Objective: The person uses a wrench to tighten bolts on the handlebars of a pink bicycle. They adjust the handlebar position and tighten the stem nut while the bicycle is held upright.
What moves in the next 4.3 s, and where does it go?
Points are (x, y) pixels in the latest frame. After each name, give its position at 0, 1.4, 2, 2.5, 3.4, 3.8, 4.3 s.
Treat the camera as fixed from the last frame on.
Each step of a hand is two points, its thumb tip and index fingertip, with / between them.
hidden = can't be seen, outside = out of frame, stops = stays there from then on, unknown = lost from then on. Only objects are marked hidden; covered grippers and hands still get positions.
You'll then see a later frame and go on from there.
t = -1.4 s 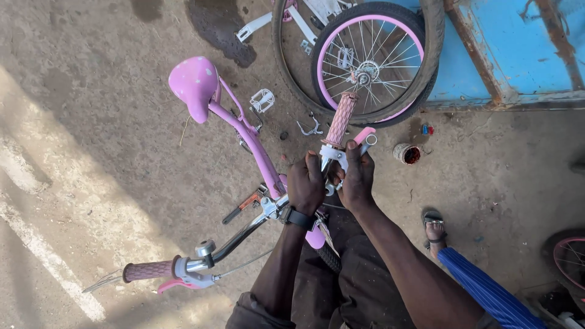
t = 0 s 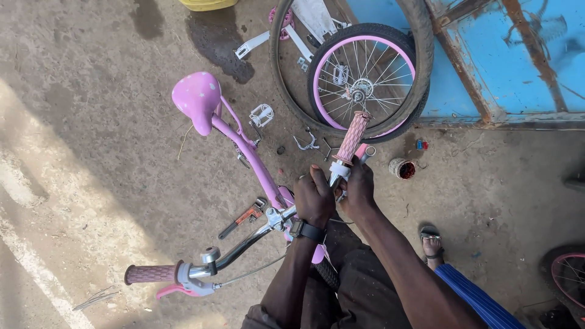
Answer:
pink children's bicycle: (276, 198) (282, 195) (283, 179) (277, 159) (289, 159) (280, 150) (272, 168)
silver ring wrench: (367, 154) (379, 159) (374, 149) (361, 173) (370, 175) (364, 170) (365, 173)
left hand: (308, 165)/(325, 190) (315, 163)/(328, 189) (358, 126)/(343, 128) (352, 135)/(345, 146) (361, 122)/(357, 118) (340, 114)/(348, 110) (303, 173)/(297, 164)
right hand: (346, 158)/(338, 167) (348, 151)/(343, 162) (352, 149)/(348, 161) (341, 166)/(325, 171) (351, 161)/(336, 160) (349, 156)/(325, 169) (344, 172)/(334, 181)

